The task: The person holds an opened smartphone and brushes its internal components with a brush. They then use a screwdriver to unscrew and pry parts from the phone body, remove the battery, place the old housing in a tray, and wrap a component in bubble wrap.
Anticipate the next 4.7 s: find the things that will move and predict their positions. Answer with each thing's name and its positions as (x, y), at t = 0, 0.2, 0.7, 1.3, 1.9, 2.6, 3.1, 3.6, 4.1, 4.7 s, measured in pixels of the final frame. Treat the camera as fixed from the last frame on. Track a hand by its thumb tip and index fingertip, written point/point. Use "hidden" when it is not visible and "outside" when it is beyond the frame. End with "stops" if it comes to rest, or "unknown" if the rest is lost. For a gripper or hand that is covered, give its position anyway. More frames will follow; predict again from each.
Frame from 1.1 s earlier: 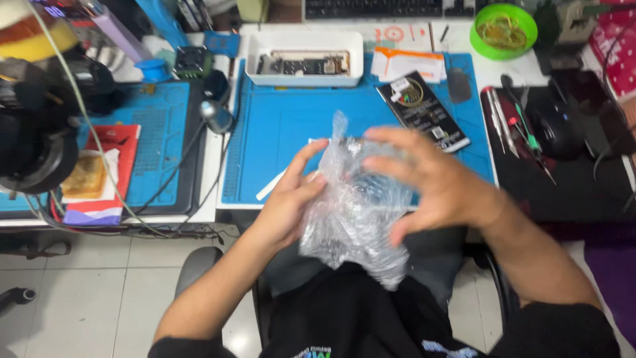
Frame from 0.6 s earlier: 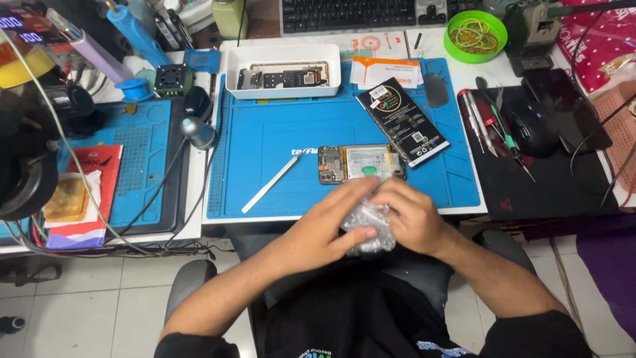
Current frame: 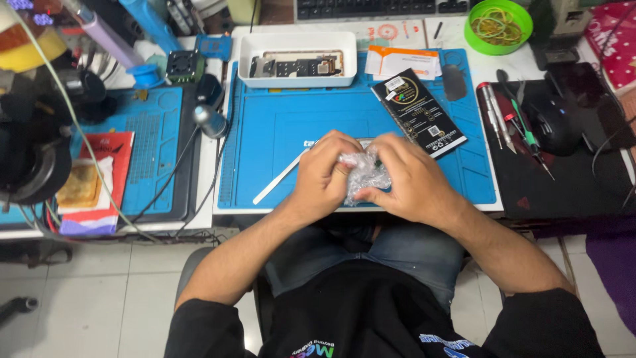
clear bubble wrap: (364, 176) (373, 182) (385, 185) (386, 169) (390, 170) (389, 175) (397, 179) (394, 181) (392, 169) (394, 192)
left hand: (350, 160)/(355, 155) (360, 174)/(365, 152) (372, 189)/(379, 171) (369, 162)/(376, 145) (365, 165)/(364, 163) (381, 190)/(390, 160) (387, 193)/(383, 166) (371, 179)/(370, 176) (371, 167)/(379, 152) (379, 182)/(371, 179)
right hand: (359, 197)/(374, 154) (378, 190)/(387, 177) (384, 203)/(396, 185) (405, 178)/(402, 176) (408, 191)/(416, 143) (401, 181)/(405, 167) (401, 179)/(414, 179) (385, 204)/(398, 169) (409, 181)/(408, 161) (423, 185)/(410, 171)

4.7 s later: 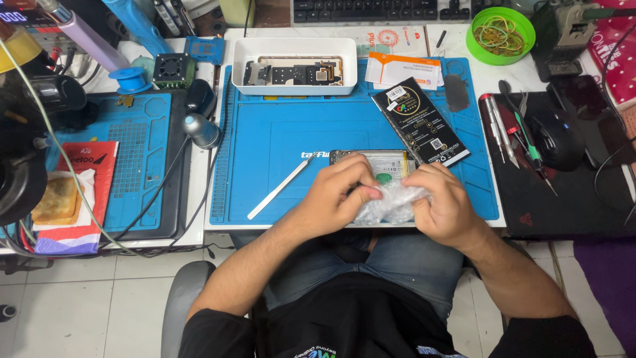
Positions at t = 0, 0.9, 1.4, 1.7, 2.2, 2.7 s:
clear bubble wrap: (392, 202) (401, 173) (395, 190) (391, 186) (395, 183) (396, 181)
left hand: (377, 192)/(369, 189) (365, 169)/(365, 153) (365, 175)/(357, 177) (360, 165)/(355, 166) (370, 176)/(372, 161) (384, 192)/(380, 169)
right hand: (420, 194)/(409, 180) (417, 175)/(435, 140) (420, 195)/(436, 170) (421, 194)/(432, 184) (416, 185)/(427, 177) (426, 186)/(420, 178)

